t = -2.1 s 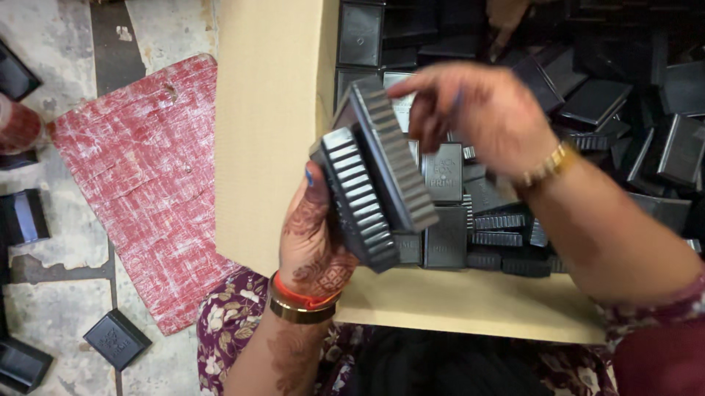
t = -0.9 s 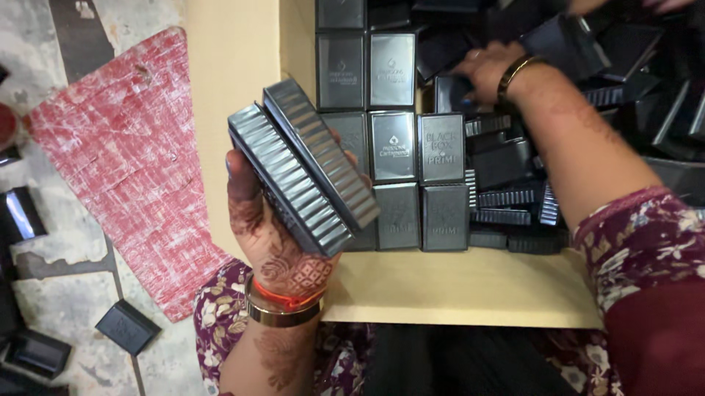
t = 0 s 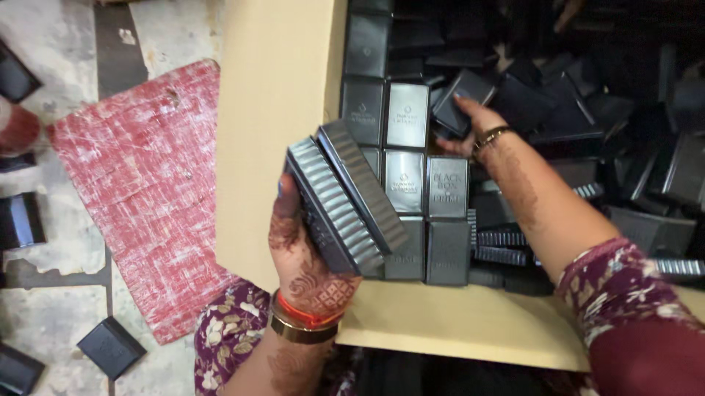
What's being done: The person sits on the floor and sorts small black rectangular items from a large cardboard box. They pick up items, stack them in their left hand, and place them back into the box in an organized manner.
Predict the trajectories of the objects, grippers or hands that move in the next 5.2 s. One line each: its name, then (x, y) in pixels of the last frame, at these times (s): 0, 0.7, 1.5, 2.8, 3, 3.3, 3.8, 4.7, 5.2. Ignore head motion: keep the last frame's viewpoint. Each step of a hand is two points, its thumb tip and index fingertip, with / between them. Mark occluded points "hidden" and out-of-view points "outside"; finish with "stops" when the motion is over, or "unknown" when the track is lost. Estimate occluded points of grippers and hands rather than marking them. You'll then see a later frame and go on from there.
stack of black ribbed plastic cases: (346, 198) (354, 196) (352, 189) (446, 121) stops
black plastic case: (463, 102) (460, 86) (448, 127) hidden hidden hidden hidden hidden hidden
left hand: (279, 181)/(324, 150) (289, 179)/(338, 151) (285, 177)/(334, 145) (339, 169)/(357, 139) (340, 172)/(358, 143) (333, 170)/(357, 145) (304, 172)/(300, 125) (368, 144)/(336, 53) (383, 147)/(339, 51)
right hand: (455, 90)/(450, 97) (464, 59)/(456, 61) (433, 125)/(449, 146) (445, 118)/(437, 121) (440, 120)/(434, 131) (440, 125)/(490, 80) (406, 261)/(381, 215) (383, 63)/(390, 21) (394, 95)/(404, 20)

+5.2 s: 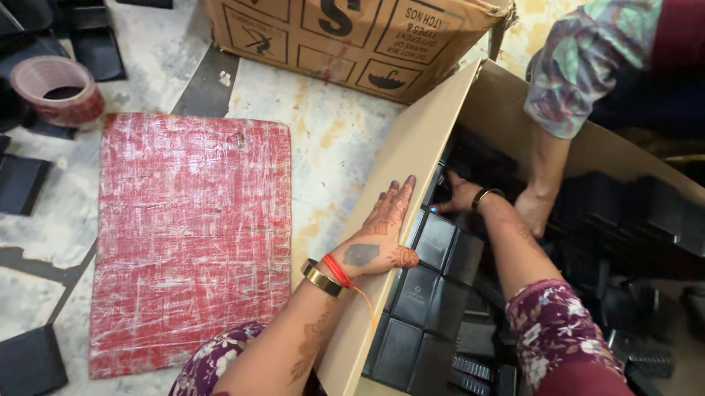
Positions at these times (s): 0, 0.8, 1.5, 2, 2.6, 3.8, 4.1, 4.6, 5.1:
small stack of black plastic cases: hidden (447, 214) (387, 190) (423, 215) (376, 182) (445, 195) stops
left hand: (418, 262)/(409, 178) (438, 222)/(422, 175) (376, 180)/(384, 158) (416, 216)/(404, 162) (356, 177)/(370, 153) (393, 191)/(384, 149) (386, 184)/(389, 156) (380, 178)/(389, 162) (376, 177)/(383, 162)
right hand: (421, 215)/(443, 163) (489, 207)/(471, 196) (450, 182)/(468, 163) (508, 145)/(484, 146) (439, 175)/(451, 178) (427, 200)/(437, 214) (450, 204)/(446, 200) (439, 193)/(452, 163) (433, 197)/(448, 162)

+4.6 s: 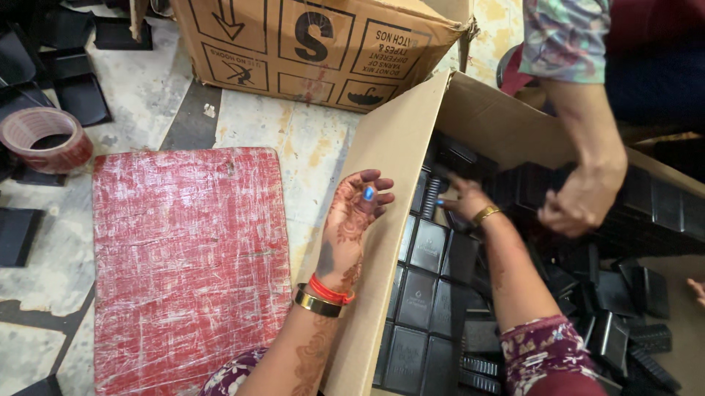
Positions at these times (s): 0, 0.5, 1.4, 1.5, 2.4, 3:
small stack of black plastic cases: (433, 196) (436, 199) (453, 196) (444, 198) stops
left hand: (369, 192)/(376, 175) (365, 191)/(370, 176) (417, 249)/(410, 191) (419, 248)/(411, 190) (413, 248)/(411, 191) (409, 250)/(411, 192)
right hand: (428, 199)/(437, 169) (423, 203)/(433, 168) (467, 185)/(464, 172) (444, 188)/(439, 165) (441, 210)/(450, 181) (450, 174)/(440, 150)

